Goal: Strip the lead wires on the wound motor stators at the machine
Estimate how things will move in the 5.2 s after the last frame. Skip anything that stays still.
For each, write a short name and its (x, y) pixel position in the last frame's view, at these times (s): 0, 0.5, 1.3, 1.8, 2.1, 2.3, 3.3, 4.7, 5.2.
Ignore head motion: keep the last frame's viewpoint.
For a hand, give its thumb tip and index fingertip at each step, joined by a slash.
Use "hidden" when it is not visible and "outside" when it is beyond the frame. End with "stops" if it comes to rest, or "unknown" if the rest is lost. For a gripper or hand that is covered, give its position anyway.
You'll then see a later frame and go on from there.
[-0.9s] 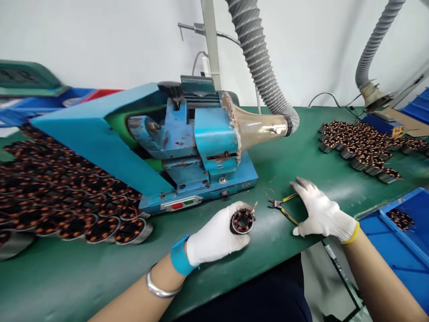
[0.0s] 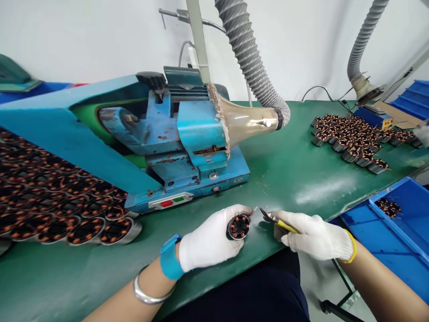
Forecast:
wound motor stator: (239, 227) (238, 227) (238, 229) (238, 213) (226, 203) (218, 199) (207, 171) (198, 187) (211, 193)
yellow-handled cutting pliers: (276, 222) (273, 221) (273, 221) (275, 201) (283, 200) stops
left hand: (239, 238)/(254, 216) (238, 237)/(253, 213) (237, 239)/(254, 215) (239, 227)/(244, 196) (237, 211)/(229, 192) (231, 205)/(217, 190) (216, 181)/(201, 167) (215, 189)/(192, 176) (223, 195)/(212, 178)
right hand: (287, 238)/(269, 221) (281, 240)/(270, 229) (277, 235)/(270, 230) (275, 208)/(278, 193) (240, 215)/(237, 196) (250, 169)/(250, 172) (198, 178)/(202, 164) (235, 158)/(234, 168) (236, 156)/(237, 161)

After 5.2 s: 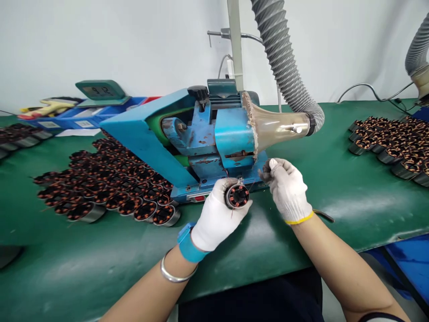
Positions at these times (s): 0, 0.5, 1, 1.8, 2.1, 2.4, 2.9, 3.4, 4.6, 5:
wound motor stator: (237, 196) (240, 170) (236, 169) (236, 167) (236, 168) (236, 167) (240, 185) (244, 187) (245, 197) (240, 182)
left hand: (248, 199)/(239, 182) (252, 181)/(238, 163) (249, 178)/(236, 162) (247, 178)/(230, 164) (246, 180)/(231, 165) (245, 177)/(231, 163) (243, 197)/(233, 174) (244, 202)/(242, 171) (251, 209)/(247, 184) (248, 193)/(235, 173)
right hand: (264, 163)/(264, 168) (237, 178)/(240, 162) (234, 177)/(236, 162) (233, 178)/(239, 159) (231, 179)/(238, 160) (232, 178)/(238, 159) (235, 199)/(244, 172) (240, 196)/(243, 172) (248, 179)/(250, 185) (234, 191)/(241, 171)

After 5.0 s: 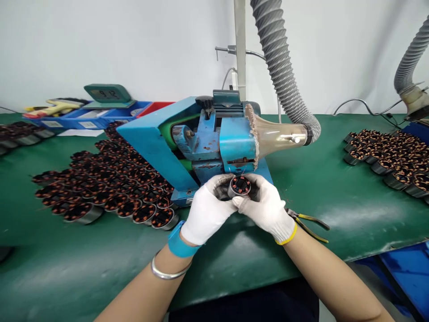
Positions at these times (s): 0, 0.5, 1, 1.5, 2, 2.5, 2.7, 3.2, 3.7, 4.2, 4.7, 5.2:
wound motor stator: (240, 187) (238, 173) (245, 187) (249, 194) (240, 188) (253, 198) (251, 197) (259, 225) (262, 228) (261, 233) stops
yellow-handled cutting pliers: (303, 221) (303, 221) (303, 221) (303, 221) (303, 221) (303, 221) (303, 221) (301, 220) (316, 226) (287, 229) (285, 233) (284, 234)
left hand: (247, 198)/(235, 178) (245, 180)/(235, 169) (245, 205)/(241, 174) (234, 190)/(242, 178) (237, 199)/(236, 178) (245, 206)/(249, 187) (245, 207)/(250, 191) (264, 231)/(266, 224) (264, 230)/(266, 228) (272, 237)/(263, 237) (269, 236)/(262, 234) (268, 237)/(262, 235)
right hand: (234, 195)/(242, 176) (234, 177)/(234, 166) (239, 201)/(250, 178) (242, 207)/(257, 183) (242, 201)/(255, 182) (252, 209)/(263, 191) (257, 222)/(265, 193) (316, 235)/(311, 219) (323, 231)/(308, 211) (311, 232)/(290, 211) (313, 236)/(291, 214) (301, 235)/(295, 222)

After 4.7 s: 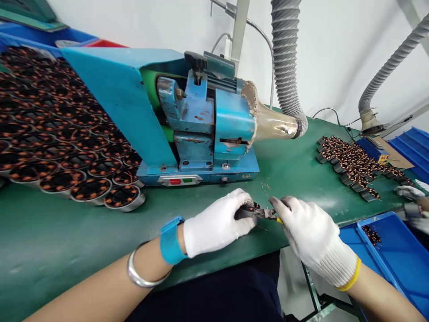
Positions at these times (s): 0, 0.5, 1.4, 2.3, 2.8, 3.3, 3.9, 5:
wound motor stator: (247, 213) (247, 214) (237, 186) (235, 164) (239, 152) (243, 161) (241, 178) hidden
yellow-handled cutting pliers: (271, 215) (269, 216) (288, 197) stops
left hand: (256, 217)/(249, 216) (255, 219)/(248, 217) (252, 192)/(246, 173) (241, 177)/(230, 155) (238, 158)/(232, 151) (246, 164)/(236, 155) (250, 185)/(234, 161) outside
right hand: (291, 218)/(274, 200) (281, 217)/(277, 206) (242, 195)/(240, 172) (229, 177)/(235, 155) (230, 164)/(236, 159) (233, 170)/(238, 156) (235, 184)/(242, 165) unknown

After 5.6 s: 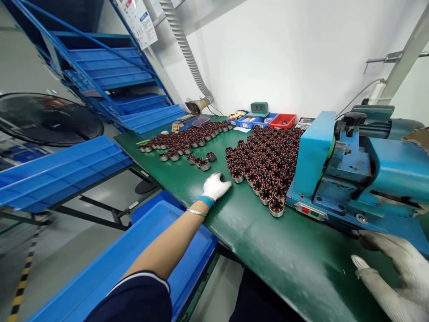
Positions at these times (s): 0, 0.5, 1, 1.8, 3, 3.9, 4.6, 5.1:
wound motor stator: (238, 176) (235, 177) (360, 268) outside (420, 230) (371, 213) (394, 238) (397, 240)
left hand: (231, 179)/(222, 173) (242, 181)/(235, 177) (343, 269)/(353, 250) outside/(405, 231) (411, 241)/(396, 216) (368, 226)/(349, 198) (366, 241)/(366, 217) (387, 250)/(363, 215)

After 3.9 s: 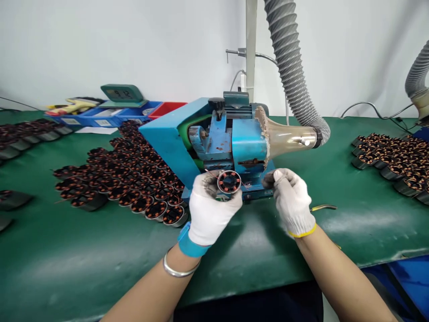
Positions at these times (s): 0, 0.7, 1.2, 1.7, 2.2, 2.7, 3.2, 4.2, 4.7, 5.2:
wound motor stator: (229, 182) (242, 194) (243, 194) (243, 189) (253, 186) (255, 175) (255, 195) (252, 176) (235, 209) outside
left hand: (241, 190)/(225, 174) (243, 202)/(238, 184) (254, 200)/(239, 183) (254, 197)/(243, 176) (261, 192)/(252, 176) (262, 184)/(254, 169) (257, 199)/(250, 179) (255, 179)/(244, 172) (242, 217)/(228, 197) unknown
right hand: (273, 172)/(266, 180) (279, 184)/(274, 181) (271, 179)/(271, 178) (241, 199)/(244, 179) (251, 186)/(249, 176) (256, 176)/(252, 167) (251, 191)/(252, 180) (249, 178)/(246, 170) (238, 218)/(240, 192) (235, 228)/(233, 208)

